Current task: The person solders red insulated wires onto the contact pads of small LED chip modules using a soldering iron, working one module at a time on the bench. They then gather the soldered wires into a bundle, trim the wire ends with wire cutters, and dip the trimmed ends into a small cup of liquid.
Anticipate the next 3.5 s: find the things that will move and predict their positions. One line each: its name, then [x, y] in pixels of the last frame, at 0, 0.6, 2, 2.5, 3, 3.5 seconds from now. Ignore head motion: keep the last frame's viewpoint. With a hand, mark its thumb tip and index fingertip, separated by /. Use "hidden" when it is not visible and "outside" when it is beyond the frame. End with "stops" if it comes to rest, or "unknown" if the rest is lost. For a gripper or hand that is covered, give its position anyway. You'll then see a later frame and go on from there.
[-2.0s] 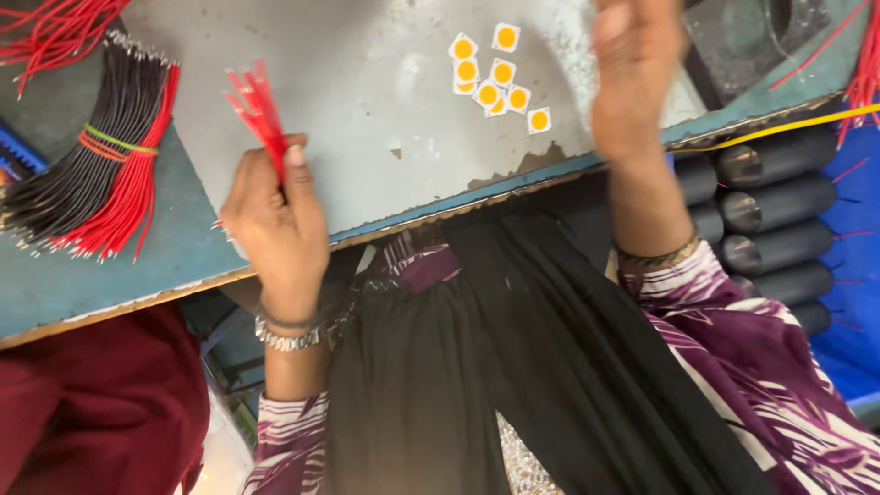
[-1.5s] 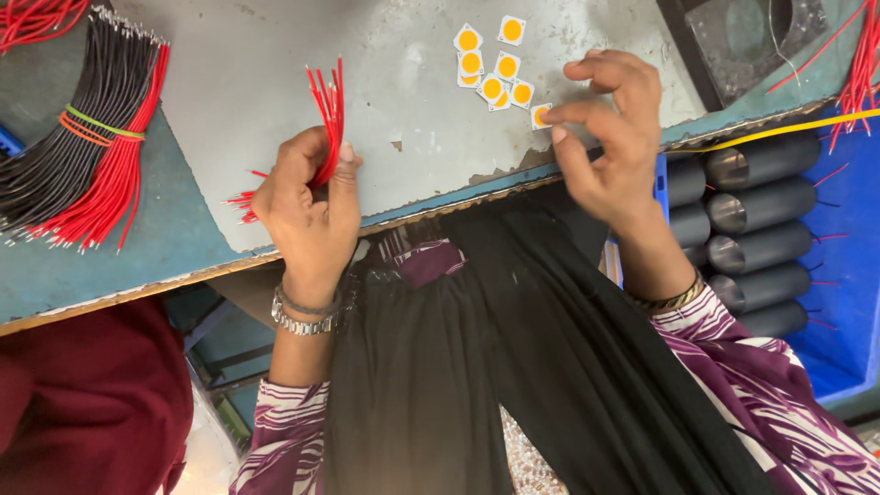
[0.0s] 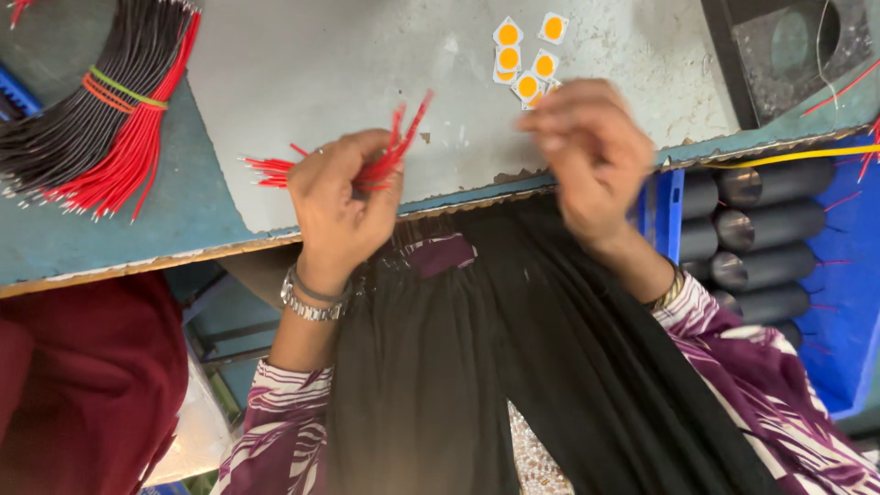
small bunch of red wires: [355, 172] [355, 154] [375, 143] [405, 144] [405, 195] [429, 212]
loose pair of red wires: hidden hidden [342, 145] [262, 123] [242, 159] [242, 159]
left hand: [394, 161]/[386, 142] [381, 151]/[388, 146] [382, 143]/[386, 137] [273, 135]/[260, 104] [419, 199]/[403, 157] [437, 216]/[451, 203]
right hand: [546, 137]/[534, 118] [379, 128]/[358, 118] [394, 122]/[367, 118] [434, 106]/[410, 99] [419, 185]/[399, 170] [459, 206]/[465, 92]

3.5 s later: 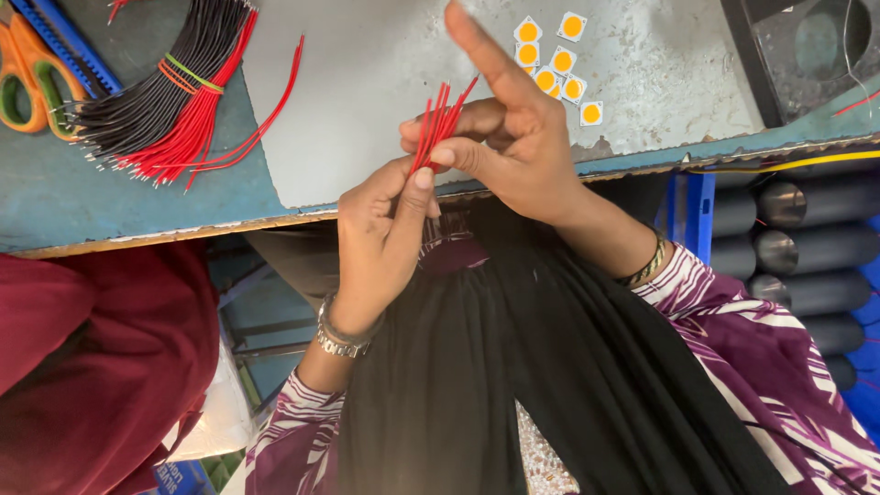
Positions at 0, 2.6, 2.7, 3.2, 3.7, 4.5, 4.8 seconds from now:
small bunch of red wires: [417, 165] [339, 173] [349, 179] [393, 201] [396, 201] stops
blue-handled wire cutters: hidden outside [536, 138] [509, 214] [512, 213] [513, 221] [515, 211]
left hand: [426, 171]/[443, 163] [387, 130]/[383, 133] [399, 140]/[392, 141] [461, 181]/[464, 169] [466, 181]/[469, 173] [469, 188]/[473, 189] [466, 176]/[462, 161]
right hand: [442, 154]/[452, 40] [543, 10]/outside [525, 168]/[493, 113] [511, 253]/[478, 201] [507, 240]/[482, 203] [499, 240]/[483, 216] [506, 229]/[486, 213]

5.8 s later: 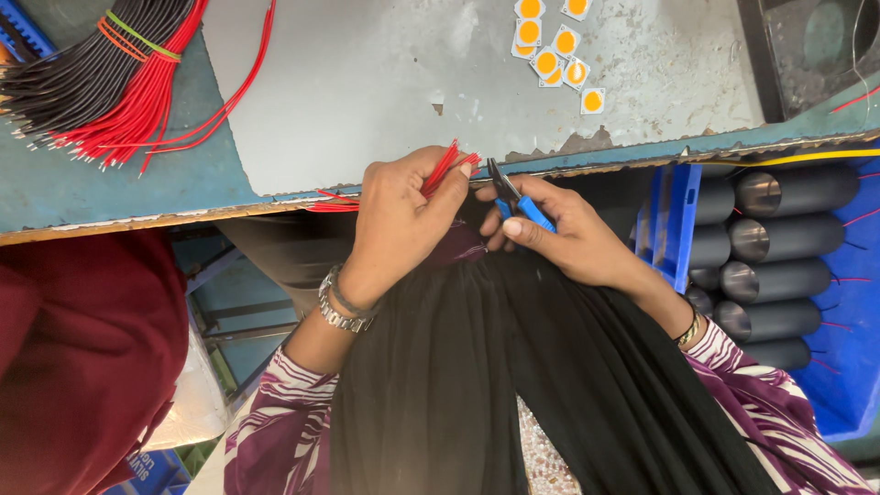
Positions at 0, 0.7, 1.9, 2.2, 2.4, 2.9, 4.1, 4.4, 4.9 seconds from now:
blue-handled wire cutters: [516, 203] [511, 207] [521, 204] [517, 209] [524, 202] [530, 204] [536, 197] [519, 181] [515, 182]
left hand: [463, 167]/[462, 170] [465, 177]/[471, 170] [462, 172]/[464, 177] [472, 178]/[478, 160] [473, 183]/[482, 158] [467, 188]/[486, 169] [439, 149]/[442, 148] [449, 150]/[447, 152] [457, 150]/[454, 152]
right hand: [505, 226]/[482, 195] [497, 229]/[476, 198] [506, 230]/[488, 202] [503, 238]/[484, 200] [509, 224]/[488, 194] [513, 227]/[496, 198] [521, 227]/[501, 202] [504, 214]/[484, 186] [498, 216]/[484, 184]

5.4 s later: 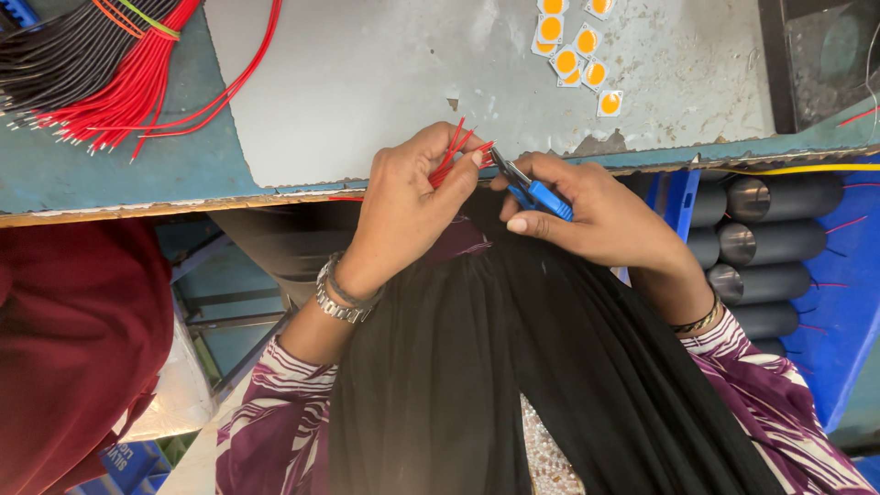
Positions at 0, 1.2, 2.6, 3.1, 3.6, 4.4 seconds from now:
blue-handled wire cutters: [531, 191] [530, 194] [534, 192] [535, 194] [561, 198] [537, 191]
right hand: [512, 226]/[501, 187] [508, 237]/[503, 192] [512, 235]/[501, 187] [509, 235]/[509, 193] [537, 243]/[525, 192] [514, 241]/[508, 184]

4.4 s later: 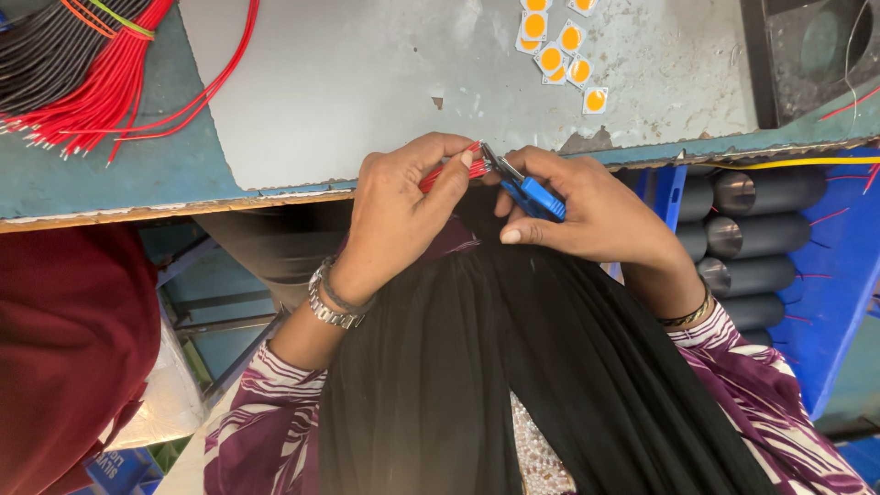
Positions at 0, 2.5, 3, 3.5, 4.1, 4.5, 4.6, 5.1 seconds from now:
small bunch of red wires: [413, 193] [405, 195] [438, 181] [451, 174] [454, 192] [482, 157] [483, 159] [461, 138]
blue-handled wire cutters: [523, 188] hidden hidden outside stops
left hand: [465, 159]/[474, 148] [432, 168]/[444, 181] [458, 166]/[473, 157] [466, 168]/[481, 163] [476, 184]/[494, 183] [485, 163]/[504, 141] [500, 158]/[519, 136] [524, 125]/[522, 106]

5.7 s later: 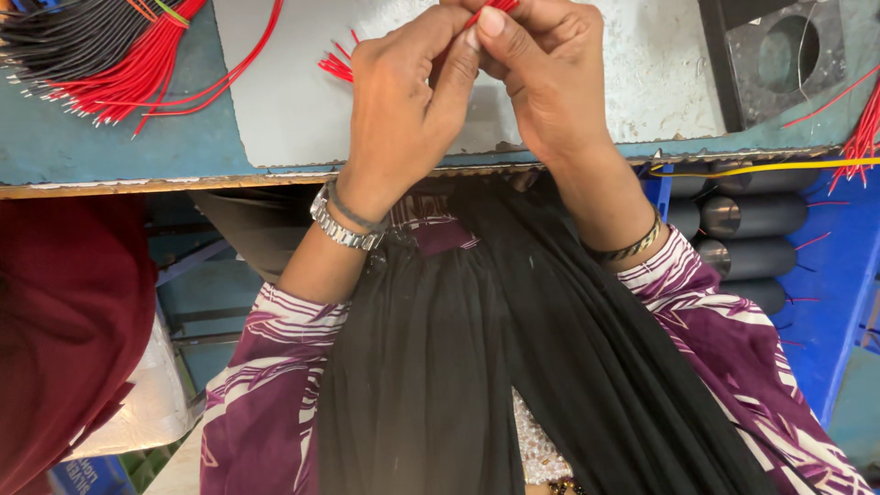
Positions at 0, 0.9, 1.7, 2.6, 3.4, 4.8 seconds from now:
small bunch of red wires: [433, 44] [437, 85] [485, 97] [447, 38] [491, 96] outside
left hand: [476, 30]/[479, 20] [483, 73]/[484, 69] [493, 115]/[487, 132] unknown
right hand: [493, 19]/[475, 22] [488, 55]/[462, 42] [532, 25]/[510, 27] [553, 8]/[576, 57] [551, 59]/[522, 53] unknown

